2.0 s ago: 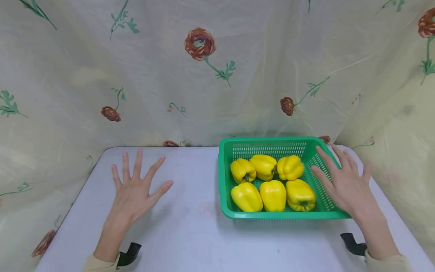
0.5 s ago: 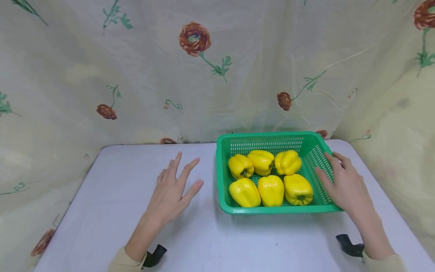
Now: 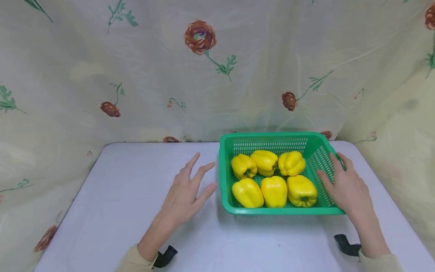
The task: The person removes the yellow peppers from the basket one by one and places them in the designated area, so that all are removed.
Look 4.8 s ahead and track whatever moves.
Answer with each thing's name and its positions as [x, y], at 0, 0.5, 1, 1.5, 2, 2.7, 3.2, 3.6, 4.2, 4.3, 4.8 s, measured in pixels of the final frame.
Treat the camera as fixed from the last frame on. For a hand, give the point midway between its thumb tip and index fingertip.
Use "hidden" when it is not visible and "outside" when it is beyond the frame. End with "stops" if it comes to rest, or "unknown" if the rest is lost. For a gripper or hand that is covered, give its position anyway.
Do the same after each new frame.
left hand: [220, 172] [240, 179] [252, 183] [261, 189] [263, 191] [261, 191] stops

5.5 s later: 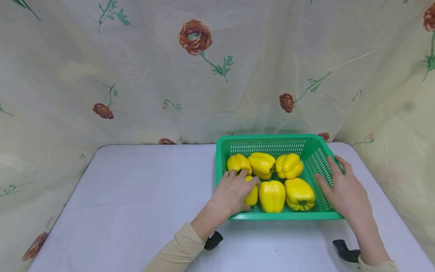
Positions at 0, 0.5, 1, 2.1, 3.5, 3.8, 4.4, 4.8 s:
yellow bell pepper: [245, 191] [246, 190] [247, 186] [226, 165] [202, 164] stops
left hand: [257, 191] [257, 191] [257, 186] [238, 169] [215, 164] stops

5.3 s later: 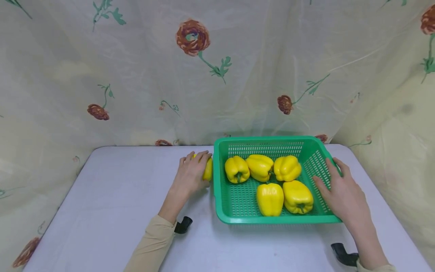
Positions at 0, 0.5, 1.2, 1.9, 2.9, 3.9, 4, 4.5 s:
left hand: [216, 166] [215, 166] [213, 166] [214, 158] [236, 161] [246, 171] stops

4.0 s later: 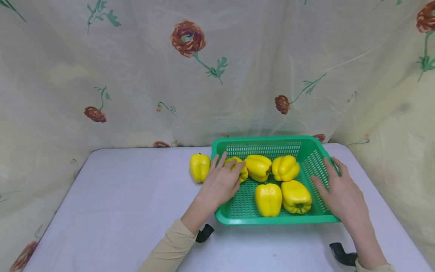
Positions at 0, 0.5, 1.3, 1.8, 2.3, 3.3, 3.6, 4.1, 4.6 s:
yellow bell pepper: [236, 170] [237, 172] [237, 177] [240, 180] [244, 182] [244, 186] [244, 187] stops
left hand: [245, 170] [244, 172] [246, 176] [251, 182] [250, 176] [253, 187] stops

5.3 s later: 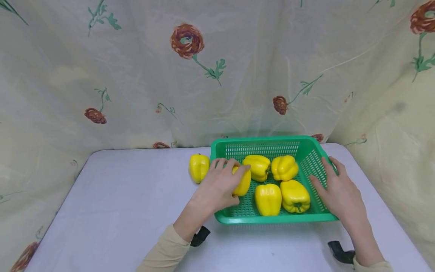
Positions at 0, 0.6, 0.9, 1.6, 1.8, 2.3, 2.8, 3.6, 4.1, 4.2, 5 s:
yellow bell pepper: [239, 181] [231, 174] [224, 170] [192, 165] [186, 166] [178, 168] stops
left hand: [246, 178] [239, 172] [232, 168] [204, 162] [198, 164] [192, 166] [191, 167] [191, 168] [192, 167] [192, 168] [201, 166]

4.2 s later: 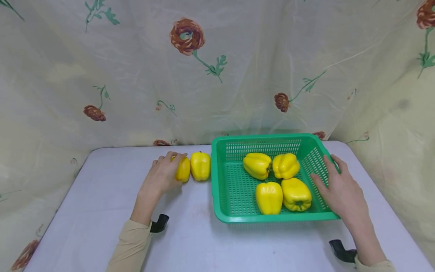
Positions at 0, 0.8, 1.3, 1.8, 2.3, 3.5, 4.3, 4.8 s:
left hand: [192, 166] [201, 164] [215, 164] [231, 168] [249, 179] [274, 198] [268, 196] [270, 200]

